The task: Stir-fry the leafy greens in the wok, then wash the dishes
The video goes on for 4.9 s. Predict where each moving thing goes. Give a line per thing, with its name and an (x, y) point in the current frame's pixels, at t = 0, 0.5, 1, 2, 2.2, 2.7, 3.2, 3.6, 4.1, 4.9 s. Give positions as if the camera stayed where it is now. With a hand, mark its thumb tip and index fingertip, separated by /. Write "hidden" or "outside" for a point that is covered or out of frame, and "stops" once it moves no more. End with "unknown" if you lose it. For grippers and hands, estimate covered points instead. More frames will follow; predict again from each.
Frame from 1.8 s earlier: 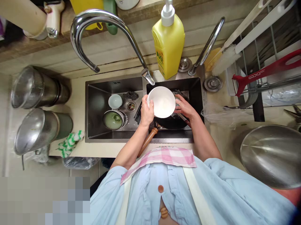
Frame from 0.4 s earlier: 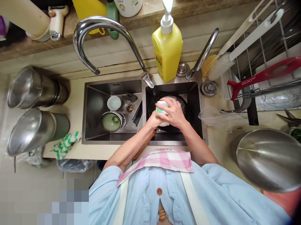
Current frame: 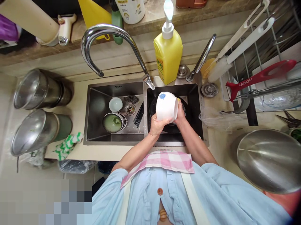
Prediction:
white bowl with blue pattern: (166, 106) (163, 109) (145, 107) (71, 112) stops
black bowl with green interior: (113, 122) (113, 122) (113, 122) (113, 122) (113, 122) (113, 122) (114, 123) (111, 124) (101, 124) (158, 112)
yellow and green sponge: (178, 102) (174, 110) (175, 112) (180, 113) (180, 113) (179, 113) (179, 113) (179, 114) hidden hidden
left hand: (174, 119)/(170, 112) (169, 112)/(165, 109) (157, 117)/(155, 116) (84, 116)/(83, 113) (85, 116)/(82, 112) (104, 125)/(103, 124) (109, 126)/(105, 124) (103, 128)/(103, 123) (103, 127)/(98, 124) (151, 122)/(152, 111)
right hand: (180, 98)/(167, 99) (176, 104)/(168, 106) (175, 107)/(173, 111) (181, 108)/(179, 110) stops

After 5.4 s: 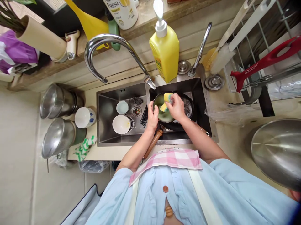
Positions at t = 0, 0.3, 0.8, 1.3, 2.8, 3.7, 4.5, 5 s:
black bowl with green interior: (164, 108) (167, 107) (166, 107) (164, 107) (159, 106) (163, 111) (170, 113) (170, 104)
yellow and green sponge: (166, 101) (159, 108) (162, 112) (175, 94) (176, 103) hidden (169, 109) (170, 110)
left hand: (156, 105)/(154, 100) (156, 104)/(156, 100) (156, 102)/(156, 98) (154, 103)/(153, 102) (150, 104)/(147, 100) (164, 126)/(162, 128) (176, 120)/(174, 113) (177, 114)/(172, 110)
right hand: (167, 100)/(169, 96) (158, 108)/(158, 106) (163, 113)/(161, 114) (175, 98)/(173, 95) (178, 106)/(175, 104) (173, 102)/(174, 102) (169, 108)/(161, 103) (177, 99)/(173, 103)

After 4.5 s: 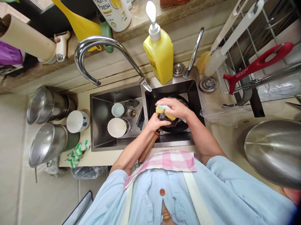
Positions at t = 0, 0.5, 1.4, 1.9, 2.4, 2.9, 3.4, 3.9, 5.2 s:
black bowl with green interior: (166, 116) (165, 106) (154, 105) (121, 121) (83, 160) (77, 161) stops
white bowl with thin line markings: (117, 128) (117, 128) (117, 128) (117, 128) (117, 128) (117, 128) (115, 128) (113, 129) (165, 110)
yellow and green sponge: (165, 112) (166, 112) (169, 113) (176, 108) (181, 109) (179, 111) (181, 112) (179, 109) (160, 105)
left hand: (173, 122)/(170, 115) (172, 116)/(168, 112) (162, 109)/(159, 108) (133, 130)/(130, 134) (96, 160)/(97, 158) (105, 137)/(95, 135) unknown
right hand: (165, 110)/(157, 106) (173, 101)/(169, 105) (168, 111)/(167, 111) (175, 109)/(176, 106) (179, 111)/(179, 105) (177, 112)/(179, 106) (179, 112)/(181, 108) (177, 108)/(179, 104) (160, 105)/(159, 104)

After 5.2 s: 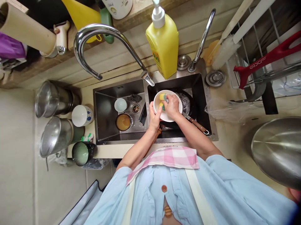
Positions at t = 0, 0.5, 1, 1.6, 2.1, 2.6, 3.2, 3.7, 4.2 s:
white bowl with thin line markings: (167, 106) (167, 106) (166, 107) (165, 102) (161, 103) (160, 102) (162, 103) (161, 104) (165, 113)
yellow and green sponge: (163, 101) (164, 102) (158, 103) (163, 118) (176, 99) (172, 97) (163, 112) hidden hidden
right hand: (163, 101)/(162, 100) (164, 102)/(162, 100) (159, 107)/(158, 108) (157, 111)/(154, 110) (178, 99)/(176, 99) (173, 95)/(171, 91) (164, 110)/(161, 110) (172, 104)/(171, 99) (171, 108)/(168, 107)

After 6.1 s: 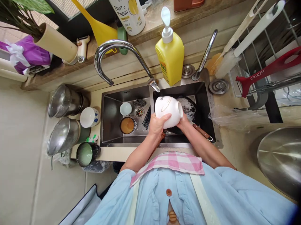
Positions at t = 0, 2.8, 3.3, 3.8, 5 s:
white bowl with thin line markings: (168, 112) (168, 113) (163, 109) (159, 111) (112, 127)
left hand: (170, 112)/(166, 107) (166, 126)/(163, 122) (160, 119)/(154, 107) (148, 110)/(148, 108) (105, 140)/(105, 135)

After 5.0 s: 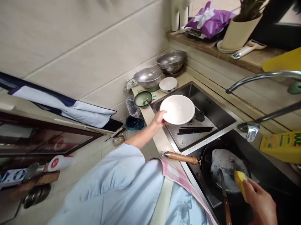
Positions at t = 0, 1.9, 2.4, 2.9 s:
white bowl with thin line markings: (177, 109) (141, 96) stops
yellow and green sponge: (241, 183) (234, 191) (232, 191) (233, 178)
right hand: (243, 180)/(244, 180) (239, 188)/(238, 187) (235, 188)/(235, 187) (239, 179)/(236, 176)

